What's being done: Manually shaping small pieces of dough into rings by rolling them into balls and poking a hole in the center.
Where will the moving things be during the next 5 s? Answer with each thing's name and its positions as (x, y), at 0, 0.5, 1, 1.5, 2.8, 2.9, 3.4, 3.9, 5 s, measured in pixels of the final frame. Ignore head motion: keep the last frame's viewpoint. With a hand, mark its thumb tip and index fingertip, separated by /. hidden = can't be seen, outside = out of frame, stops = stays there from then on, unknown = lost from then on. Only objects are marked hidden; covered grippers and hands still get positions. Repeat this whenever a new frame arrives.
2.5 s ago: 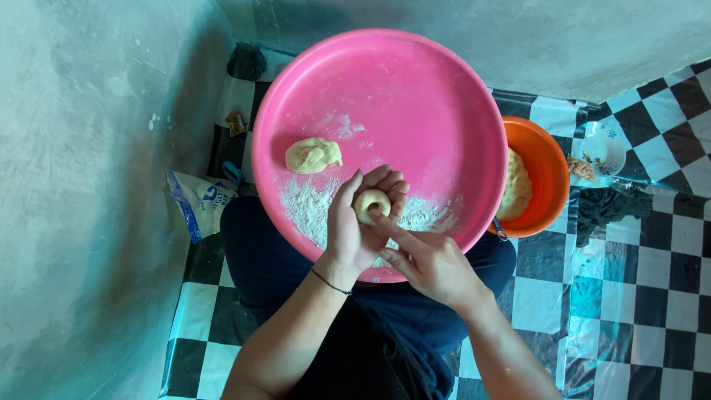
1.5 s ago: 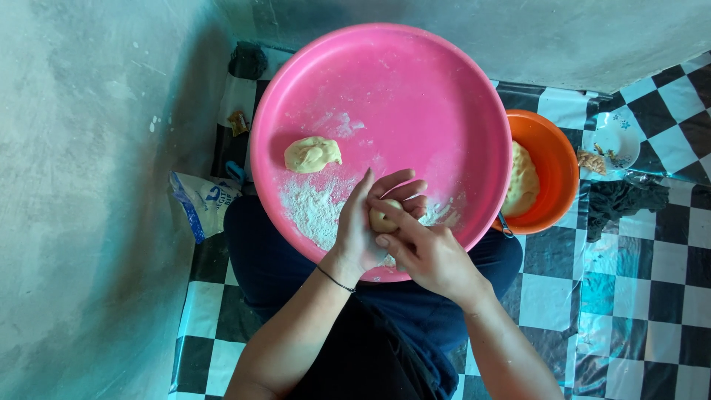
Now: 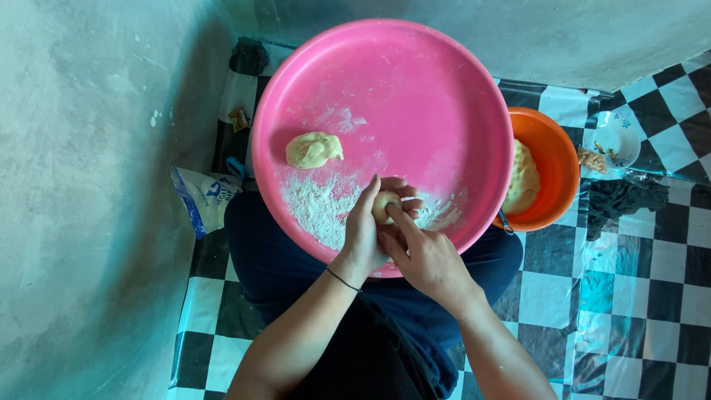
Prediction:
small dough ring: (387, 207) (391, 215) (381, 209) (385, 211) (368, 188) (367, 189) (379, 191) (380, 201) (386, 202)
left hand: (373, 178)/(399, 182) (386, 179)/(418, 173) (371, 176)/(387, 160) (378, 182)/(388, 160) (359, 160)/(366, 160) (360, 159)/(369, 154) (371, 158)/(385, 151) (367, 162)/(378, 170) (376, 173)/(398, 141)
right hand: (384, 237)/(387, 208) (403, 229)/(398, 193) (406, 248)/(408, 203) (399, 251)/(420, 200) (430, 235)/(433, 215) (433, 239)/(434, 225) (463, 313)/(457, 304) (526, 327)/(518, 302) (384, 234)/(392, 199)

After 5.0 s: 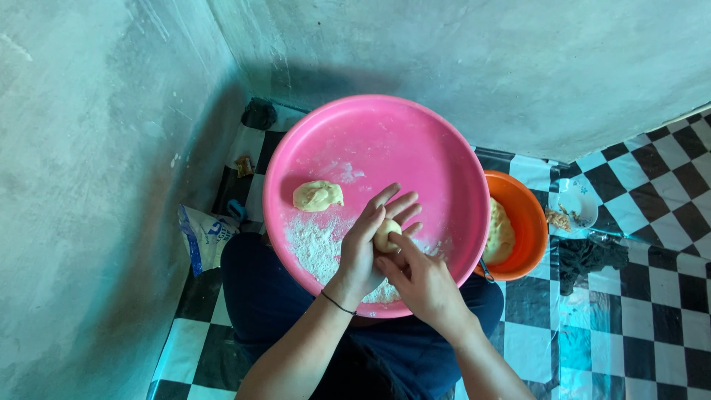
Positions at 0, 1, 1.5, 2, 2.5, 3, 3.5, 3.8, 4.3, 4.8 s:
left hand: (381, 208)/(399, 184) (373, 200)/(397, 206) (390, 212)/(400, 198) (389, 207)/(415, 206) (381, 207)/(400, 203) (371, 201)/(392, 198) (373, 204)/(391, 207) (391, 211)/(407, 217) (361, 203)/(382, 202) (376, 213)/(386, 198)
right hand: (384, 264)/(391, 234) (386, 260)/(385, 235) (405, 243)/(396, 225) (396, 235)/(398, 217) (384, 255)/(386, 230) (394, 253)/(392, 226) (383, 262)/(389, 229) (387, 261)/(390, 240) (387, 263)/(387, 231) (379, 265)/(381, 239)

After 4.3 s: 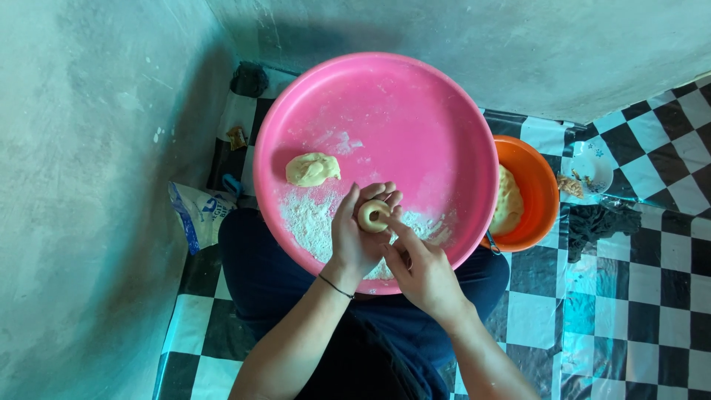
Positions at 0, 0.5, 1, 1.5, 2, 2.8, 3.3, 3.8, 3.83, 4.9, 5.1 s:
small dough ring: (373, 216) (376, 224) (379, 218) (379, 223) (384, 225) (379, 225) (379, 222) stops
left hand: (356, 186)/(378, 184) (372, 197)/(383, 180) (371, 191)/(388, 195) (375, 191)/(395, 195) (383, 194)/(403, 195) (376, 194)/(389, 183) (374, 194)/(397, 194) (366, 189)/(389, 188) (363, 186)/(388, 187) (377, 189)/(397, 192) (376, 188)/(397, 191)
right hand: (385, 250)/(384, 217) (376, 252)/(378, 225) (374, 248)/(376, 221) (396, 243)/(386, 220) (382, 252)/(381, 226) (389, 247)/(385, 223) (390, 246)/(382, 224) (395, 250)/(387, 203) (393, 254)/(383, 207) (397, 247)/(391, 207) (405, 246)/(398, 201)

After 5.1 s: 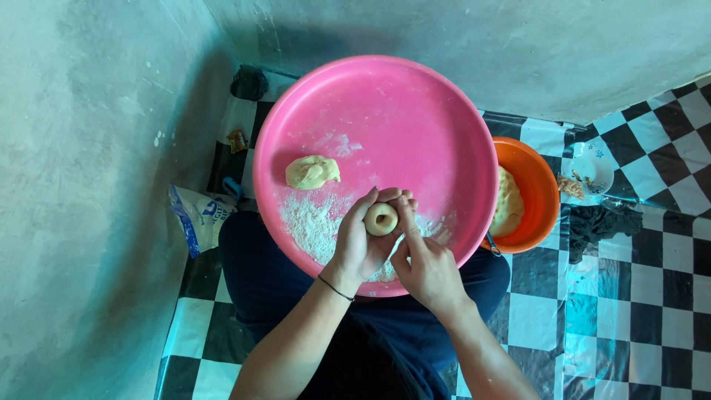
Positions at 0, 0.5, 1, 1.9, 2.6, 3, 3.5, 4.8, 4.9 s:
right hand: (405, 246)/(397, 201) (399, 250)/(385, 221) (404, 250)/(398, 206) (390, 259)/(387, 220) (398, 255)/(381, 224) (396, 259)/(385, 225) (399, 251)/(385, 213) (400, 256)/(382, 218) (401, 257)/(381, 217)

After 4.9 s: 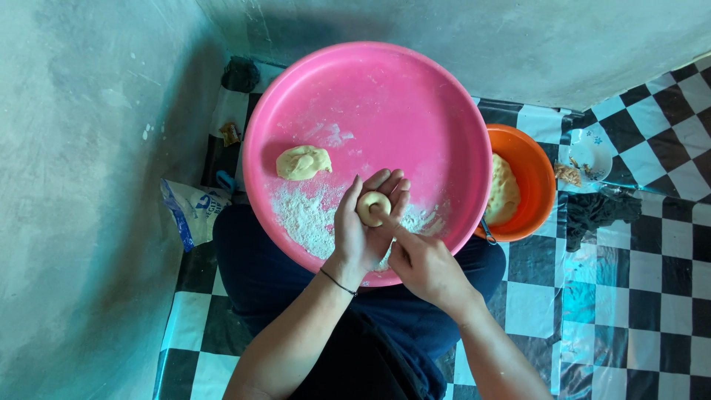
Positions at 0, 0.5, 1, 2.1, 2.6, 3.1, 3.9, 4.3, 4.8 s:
small dough ring: (373, 208) (379, 209) (379, 211) (370, 208) (383, 217) (381, 223) (374, 211) (380, 218) (375, 213)
left hand: (359, 175)/(385, 173) (370, 178)/(394, 175) (376, 180)/(397, 181) (365, 180)/(382, 179) (386, 193)/(398, 186) (383, 188)/(399, 197) (366, 179)/(370, 183) (376, 181)/(393, 181) (367, 181)/(397, 174)
right hand: (396, 248)/(376, 208) (397, 244)/(377, 209) (396, 244)/(375, 222) (400, 232)/(398, 211) (385, 237)/(383, 216) (381, 243)/(384, 232) (413, 222)/(403, 215) (383, 238)/(383, 219) (398, 223)/(398, 200)

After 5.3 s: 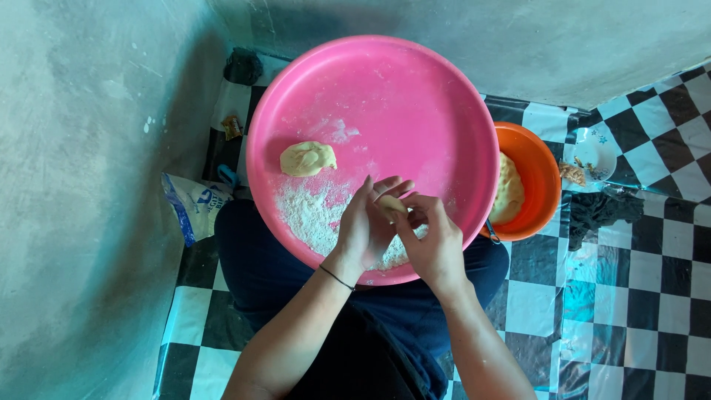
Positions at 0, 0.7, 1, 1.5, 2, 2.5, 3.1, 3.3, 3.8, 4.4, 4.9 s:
small dough ring: (390, 207) (384, 212) (379, 210) (377, 211) (376, 210) (379, 211) (382, 215) stops
left hand: (370, 176)/(400, 176) (379, 180)/(404, 180) (376, 181)/(393, 184) (371, 180)/(390, 181) (367, 177)/(388, 181) (374, 185)/(392, 191) (377, 184)/(398, 189) (388, 190)/(408, 195) (386, 188)/(403, 194) stops
right hand: (389, 219)/(400, 200) (395, 232)/(386, 218) (390, 235)/(381, 215) (389, 242)/(384, 208) (384, 249)/(387, 203) (380, 238)/(375, 211) (388, 242)/(382, 217) (383, 242)/(383, 218) (424, 241)/(431, 239) (438, 247)/(444, 246) (432, 261)/(436, 252)

